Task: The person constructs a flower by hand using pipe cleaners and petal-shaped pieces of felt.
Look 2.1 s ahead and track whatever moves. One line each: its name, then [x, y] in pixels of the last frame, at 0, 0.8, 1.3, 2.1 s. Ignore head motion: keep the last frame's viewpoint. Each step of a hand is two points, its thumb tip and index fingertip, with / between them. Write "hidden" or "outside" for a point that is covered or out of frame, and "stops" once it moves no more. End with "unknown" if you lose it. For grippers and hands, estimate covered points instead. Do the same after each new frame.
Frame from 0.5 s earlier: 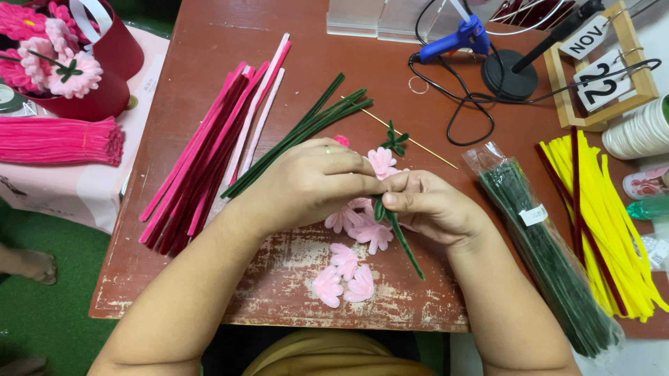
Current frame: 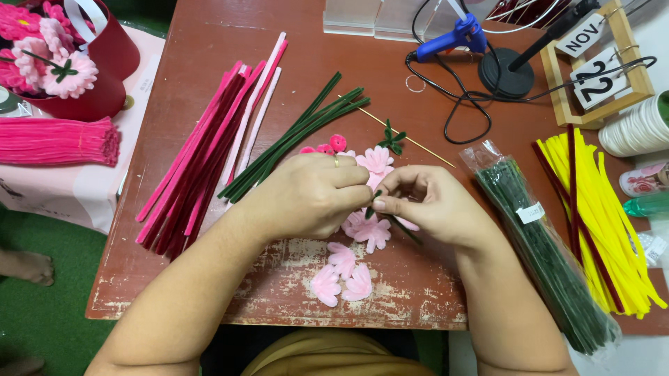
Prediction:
green pipe cleaner with folded leaf loops: [374, 204] [377, 202] [378, 174] [383, 162]
left hand: [362, 195]/[363, 201] [371, 190]/[377, 186] [367, 169]/[366, 176] [370, 154]/[372, 155]
right hand: [375, 206]/[374, 200] [379, 197]/[376, 198] [375, 175]/[376, 171] [387, 158]/[382, 157]

